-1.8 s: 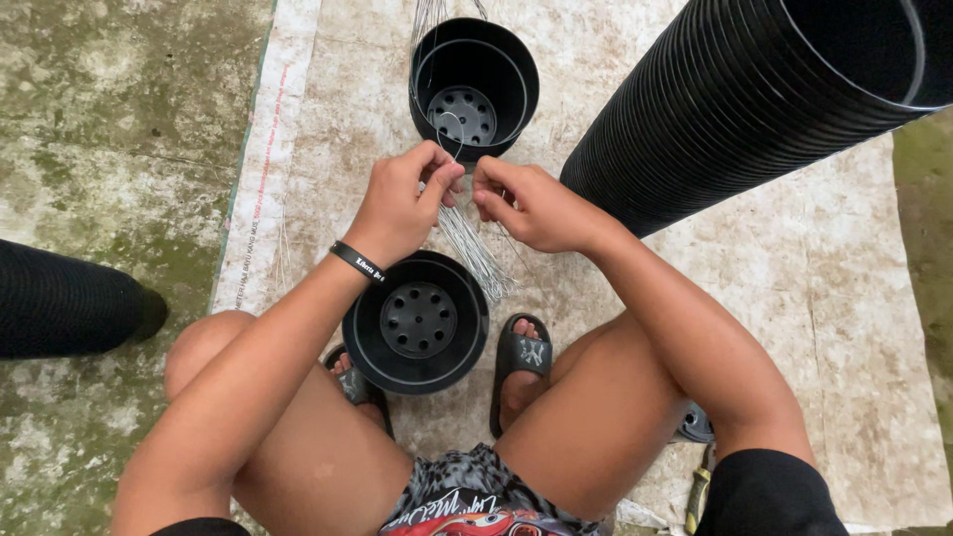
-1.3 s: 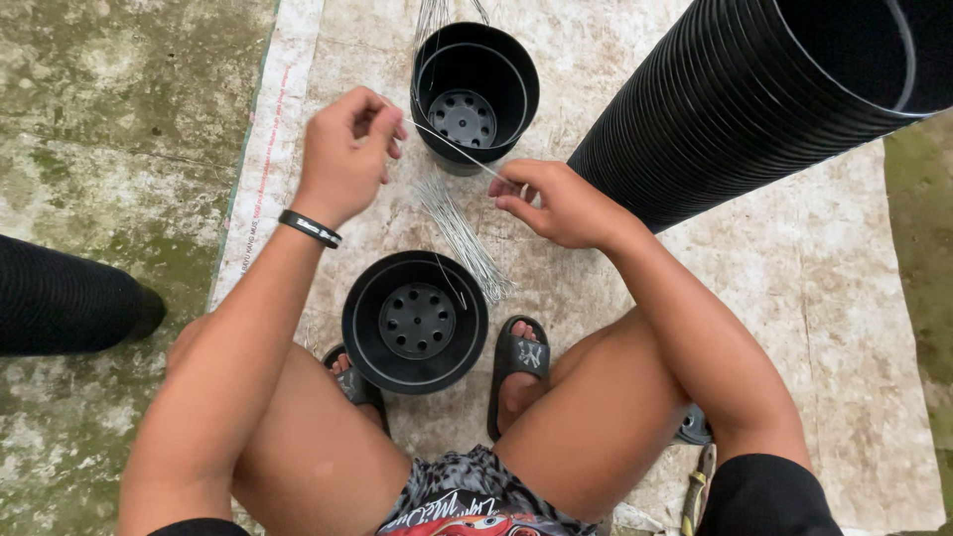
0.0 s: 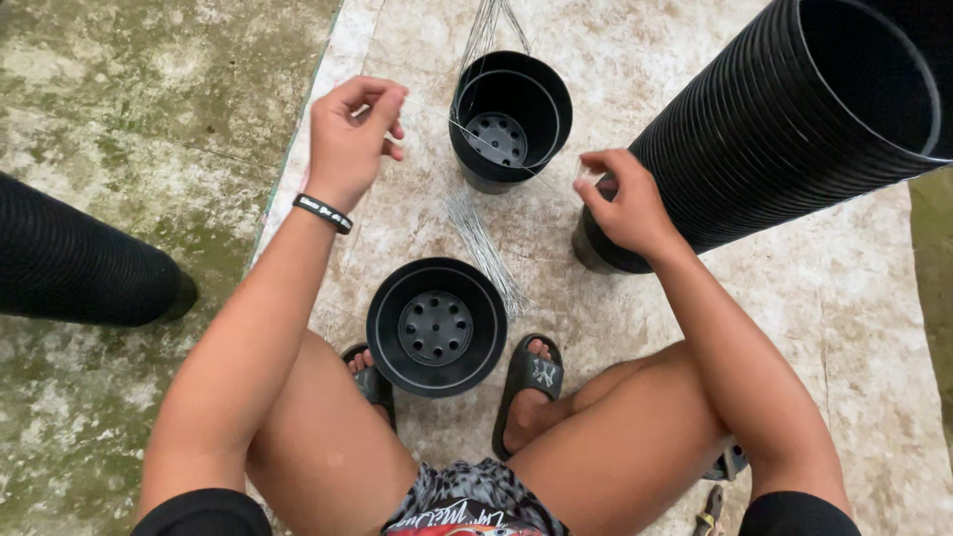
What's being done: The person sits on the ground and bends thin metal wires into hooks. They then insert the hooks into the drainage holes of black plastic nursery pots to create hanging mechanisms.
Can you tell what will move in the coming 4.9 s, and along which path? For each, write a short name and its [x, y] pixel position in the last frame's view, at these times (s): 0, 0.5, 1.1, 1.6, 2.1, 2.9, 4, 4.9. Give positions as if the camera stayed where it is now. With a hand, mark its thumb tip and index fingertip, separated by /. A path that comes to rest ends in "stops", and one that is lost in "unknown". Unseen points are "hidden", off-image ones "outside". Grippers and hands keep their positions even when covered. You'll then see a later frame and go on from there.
three-strand metal wire hanger: [484, 144] [508, 168] [489, 181] [476, 160] [481, 159] [474, 168] [568, 79] [673, 47]
black plastic nursery pot: [436, 326] [436, 326] [436, 326] [436, 326] [436, 326] [436, 326] [453, 309] [471, 297]
left hand: [401, 99]/[405, 100] [512, 185]/[512, 164] [475, 161]/[476, 150] [394, 101]/[391, 106] [386, 93]/[387, 106] [395, 86]/[394, 91] [459, 383]/[462, 380] [255, 268]/[254, 230]
right hand: [573, 185]/[576, 165] [511, 174]/[514, 171] [531, 200]/[515, 198] [565, 226]/[551, 246] [568, 235]/[573, 247] [545, 266]/[547, 269] [572, 156]/[573, 158] [657, 188]/[661, 191]

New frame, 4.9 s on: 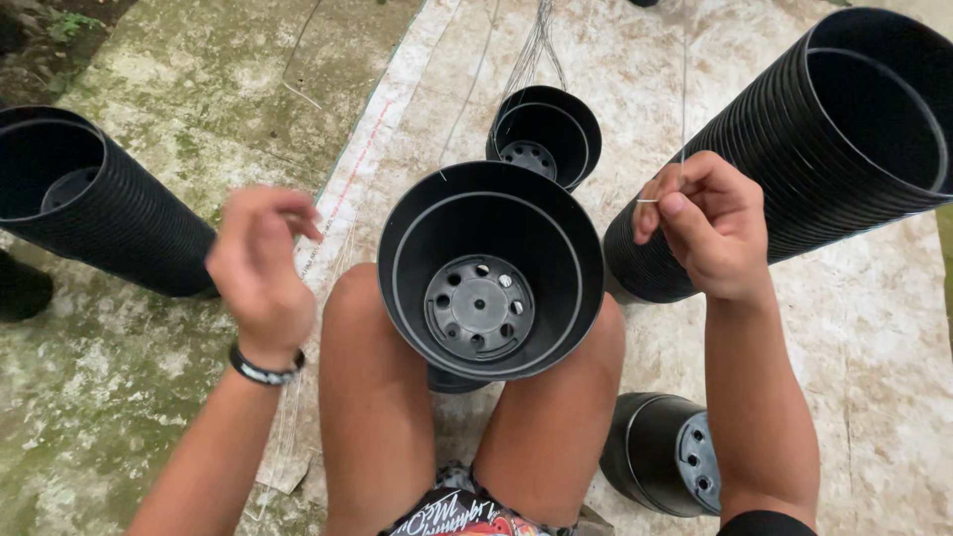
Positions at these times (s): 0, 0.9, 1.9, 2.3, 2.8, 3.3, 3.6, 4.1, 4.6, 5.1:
three-strand metal wire hanger: [683, 74] [475, 77] [341, 101] [334, 104] [333, 104] [335, 102] [338, 101] [339, 97] [334, 114] [524, 80]
black plastic nursery pot: [490, 274] [419, 288] [403, 306] [416, 295] [416, 293] [415, 293] [415, 293] [416, 292] [418, 296] [456, 280]
left hand: [314, 222]/[317, 193] [316, 210]/[317, 199] [315, 215]/[317, 205] [315, 215]/[316, 205] [319, 215]/[321, 204] [319, 214]/[319, 204] [319, 215]/[320, 205] [318, 213]/[320, 204] [323, 212]/[323, 203] [348, 221]/[346, 209]
right hand: [665, 196]/[669, 199] [577, 224]/[569, 220] [534, 241]/[538, 236] [533, 245]/[538, 241] [534, 242]/[538, 238] [536, 243]/[540, 239] [536, 241]/[538, 237] [536, 241]/[539, 238] [534, 241]/[534, 236] [574, 220]/[564, 209]

